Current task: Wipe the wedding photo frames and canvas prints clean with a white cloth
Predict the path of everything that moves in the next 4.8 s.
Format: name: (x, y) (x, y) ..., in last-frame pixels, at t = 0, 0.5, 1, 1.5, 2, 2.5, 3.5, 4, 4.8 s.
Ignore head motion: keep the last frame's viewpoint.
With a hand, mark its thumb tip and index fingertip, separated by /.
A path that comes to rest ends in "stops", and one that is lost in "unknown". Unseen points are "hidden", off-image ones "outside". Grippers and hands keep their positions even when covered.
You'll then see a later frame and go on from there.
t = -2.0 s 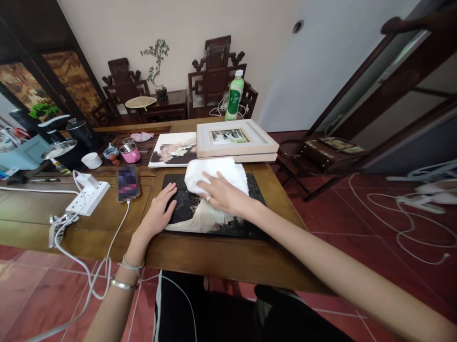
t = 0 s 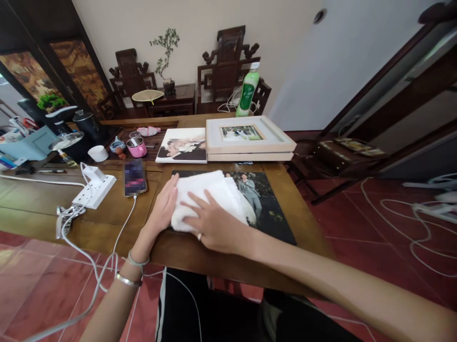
white cloth: (209, 202) (233, 193) (203, 172) (261, 177) (274, 200) (271, 192) (273, 197) (277, 209) (257, 172)
left hand: (176, 189)/(180, 175) (186, 198)/(192, 188) (186, 199)/(191, 189) (187, 199)/(191, 190) (190, 200)/(189, 183) (183, 196)/(189, 183) stops
right hand: (196, 229)/(182, 223) (230, 210)/(218, 209) (188, 176)/(183, 175) (253, 176)/(249, 179) (265, 219)/(257, 221) (266, 205)/(259, 207) (270, 216)/(261, 215) (271, 233)/(259, 233) (245, 175)/(239, 176)

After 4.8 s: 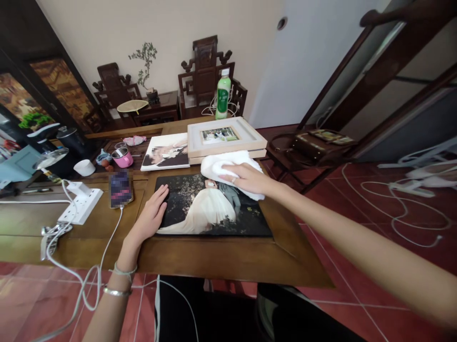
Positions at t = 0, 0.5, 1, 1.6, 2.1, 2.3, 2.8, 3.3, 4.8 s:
white cloth: (232, 172) (251, 249) (218, 174) (226, 239) (204, 176) (206, 184) (205, 222) (200, 183) (214, 198)
right hand: (222, 176)/(218, 178) (264, 288)/(255, 293) (205, 179)/(201, 179) (224, 279)/(204, 272) (189, 183)/(184, 179) (190, 200)/(184, 196) (208, 251)/(191, 249) (183, 201)/(177, 197) (212, 215)/(201, 211)

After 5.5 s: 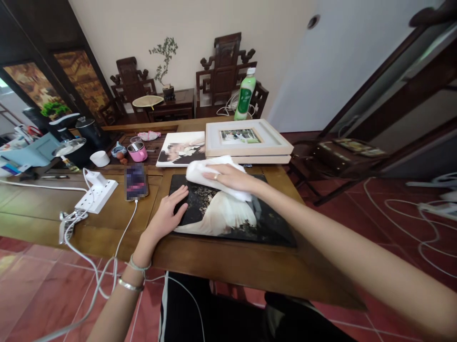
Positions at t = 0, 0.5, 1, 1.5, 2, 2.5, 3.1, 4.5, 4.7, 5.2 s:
white cloth: (218, 176) (266, 181) (285, 245) (262, 174) (283, 231) (260, 190) (265, 212) (252, 244) (246, 228) (228, 175)
right hand: (203, 175)/(197, 173) (257, 181)/(250, 180) (298, 286)/(277, 275) (252, 170)/(243, 169) (279, 268)/(267, 272) (252, 204)/(243, 201) (259, 238)/(250, 239) (248, 284)/(240, 284) (243, 259)/(230, 258) (213, 180)/(211, 181)

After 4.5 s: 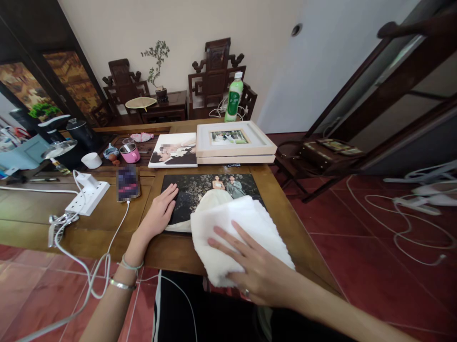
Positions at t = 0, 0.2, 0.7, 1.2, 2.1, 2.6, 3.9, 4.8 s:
white cloth: (238, 239) (232, 224) (217, 175) (228, 240) (211, 190) (219, 212) (195, 178) (251, 177)
right hand: (234, 277)/(227, 277) (229, 254)/(217, 254) (203, 180)/(200, 181) (211, 275)/(211, 274) (194, 207)/(187, 203) (216, 242)/(203, 238) (180, 177)/(176, 178) (241, 175)/(237, 177)

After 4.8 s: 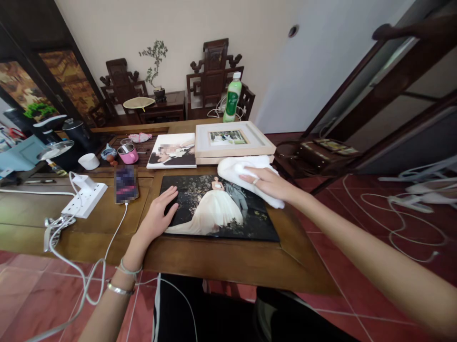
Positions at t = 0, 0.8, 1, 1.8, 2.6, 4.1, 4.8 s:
white cloth: (251, 178) (253, 209) (246, 180) (262, 250) (229, 182) (231, 243) (212, 176)
right hand: (240, 176)/(237, 178) (253, 228)/(248, 229) (238, 185)/(236, 191) (271, 294)/(267, 294) (216, 194)/(209, 194) (238, 284)/(223, 284) (198, 174)/(198, 180)

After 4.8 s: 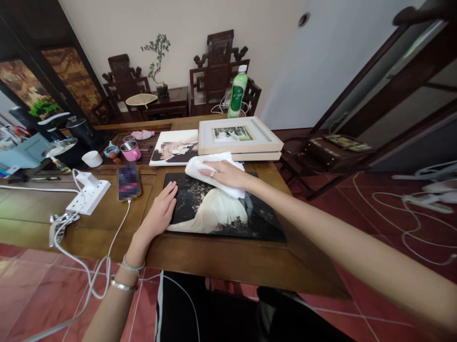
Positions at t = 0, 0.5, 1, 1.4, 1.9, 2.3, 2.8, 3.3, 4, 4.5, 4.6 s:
white cloth: (216, 173) (224, 235) (214, 191) (207, 175) (217, 231) (212, 178) (210, 191) (221, 211) (203, 226) (206, 184) (193, 178)
right hand: (201, 171)/(201, 177) (222, 276)/(208, 271) (203, 202)/(196, 201) (189, 184)/(185, 184) (213, 274)/(200, 268) (195, 191)/(191, 189) (196, 209)/(188, 207) (224, 239)/(211, 240) (208, 264)/(187, 264) (191, 184)/(190, 189) (176, 179)/(176, 184)

